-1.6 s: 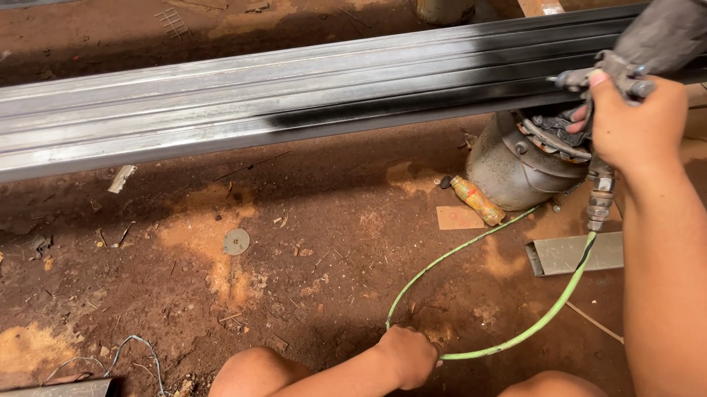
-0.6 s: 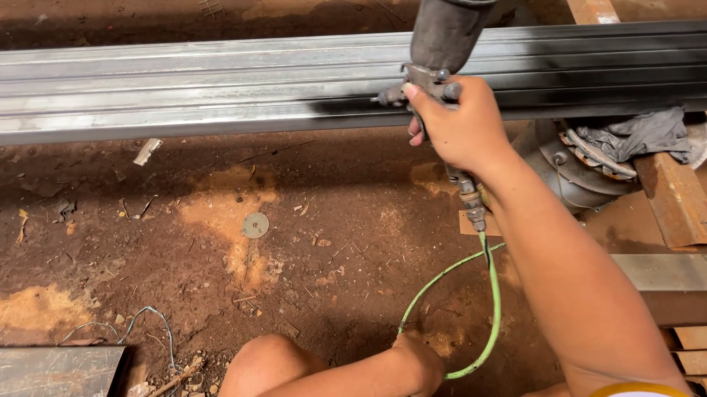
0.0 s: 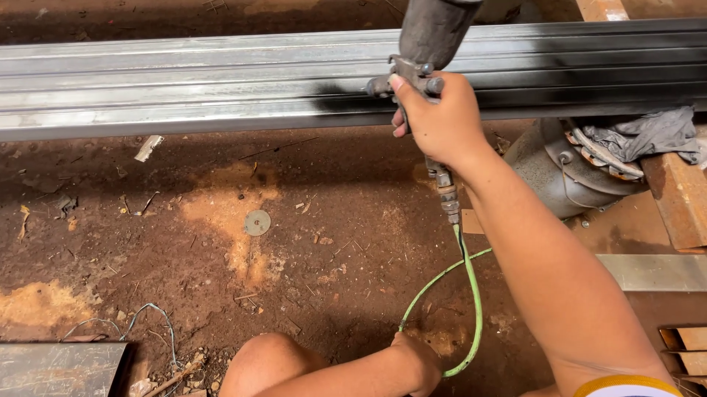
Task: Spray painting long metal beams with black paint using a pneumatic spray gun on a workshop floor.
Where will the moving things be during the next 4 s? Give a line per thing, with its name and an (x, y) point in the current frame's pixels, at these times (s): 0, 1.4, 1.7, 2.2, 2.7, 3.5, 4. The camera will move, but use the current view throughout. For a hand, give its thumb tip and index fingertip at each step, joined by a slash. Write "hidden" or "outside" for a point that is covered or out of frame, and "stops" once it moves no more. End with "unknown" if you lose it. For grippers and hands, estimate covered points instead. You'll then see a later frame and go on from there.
gray pneumatic spray gun: (413, 75) (698, 72) (644, 68) (498, 63) (406, 54) (510, 77) (687, 99)
green air hose: (460, 367) (499, 349) (494, 358) (479, 365) (471, 365) (480, 377) (496, 366)
left hand: (416, 390)/(420, 380) (437, 365)/(442, 362) (434, 367)/(438, 365) (422, 384)/(432, 373) (421, 390)/(435, 372) (426, 395)/(434, 375) (447, 385)/(448, 361)
right hand: (395, 79)/(389, 101) (673, 68)/(659, 87) (616, 67)/(606, 87) (479, 65)/(465, 86) (389, 58)/(383, 76) (487, 77)/(482, 95) (665, 99)/(678, 92)

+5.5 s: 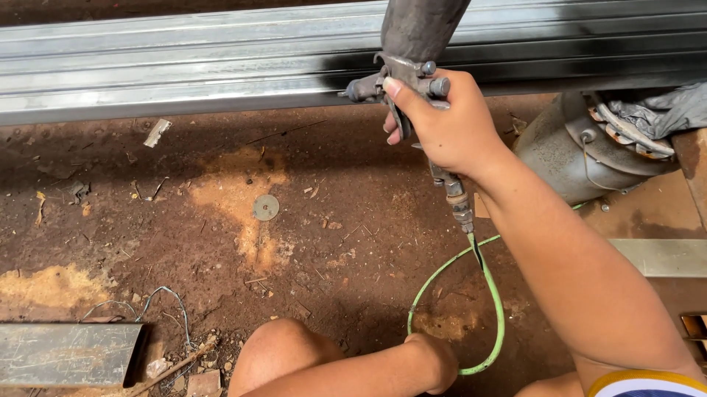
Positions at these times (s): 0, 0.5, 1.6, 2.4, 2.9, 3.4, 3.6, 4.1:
gray pneumatic spray gun: (409, 75) (610, 56) (624, 29) (618, 35) (610, 47) outside (676, 5) (485, 20)
green air hose: (479, 367) (499, 357) (455, 346) (617, 256) (628, 254) (552, 300) (532, 311) (484, 311)
left hand: outside (437, 374)/(444, 366) (505, 210)/(522, 207) (569, 156)/(566, 155) (567, 163)/(563, 162) unknown
right hand: (389, 83)/(389, 105) (584, 56)/(573, 82) (592, 27)/(563, 51) (624, 30)/(596, 57) (618, 44)/(594, 67) (701, 1)/(673, 19) (657, 11)/(638, 18) (468, 25)/(458, 49)

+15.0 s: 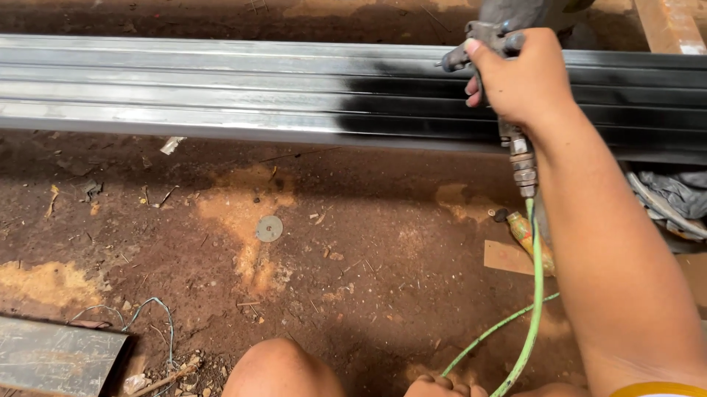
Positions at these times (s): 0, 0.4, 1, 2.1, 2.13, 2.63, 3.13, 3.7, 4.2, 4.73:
gray pneumatic spray gun: (490, 40) (646, 52) (677, 51) (456, 56) (460, 56) (565, 68) outside (665, 101) (564, 84) (472, 68)
green air hose: hidden (544, 396) outside (541, 388) (541, 387) (555, 390) (571, 396) (559, 387) (537, 380) (521, 370)
right hand: (473, 44)/(457, 65) (617, 52)/(616, 76) (649, 46)/(661, 60) (448, 35)/(429, 48) (451, 36)/(430, 49) (570, 45)/(550, 47) (704, 55)/(683, 74) (657, 52)/(631, 73) unknown

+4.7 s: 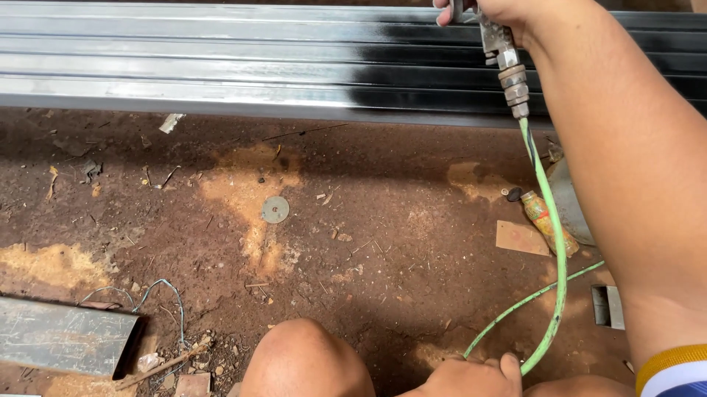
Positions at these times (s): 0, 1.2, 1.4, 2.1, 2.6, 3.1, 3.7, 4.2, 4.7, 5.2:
gray pneumatic spray gun: (494, 31) outside outside outside outside outside (605, 9) (601, 13) outside (653, 15)
green air hose: (540, 351) (581, 352) (579, 354) (570, 346) (569, 353) (562, 357) (531, 357) (528, 360) (547, 352) (534, 359)
left hand: (499, 353)/(494, 390) outside/(524, 360) (550, 381)/(519, 364) (543, 373)/(509, 360) (536, 373)/(504, 364) (535, 388)/(503, 376) (510, 388)/(484, 365) (505, 386)/(479, 362) (523, 378)/(490, 368) (512, 387)/(484, 369)

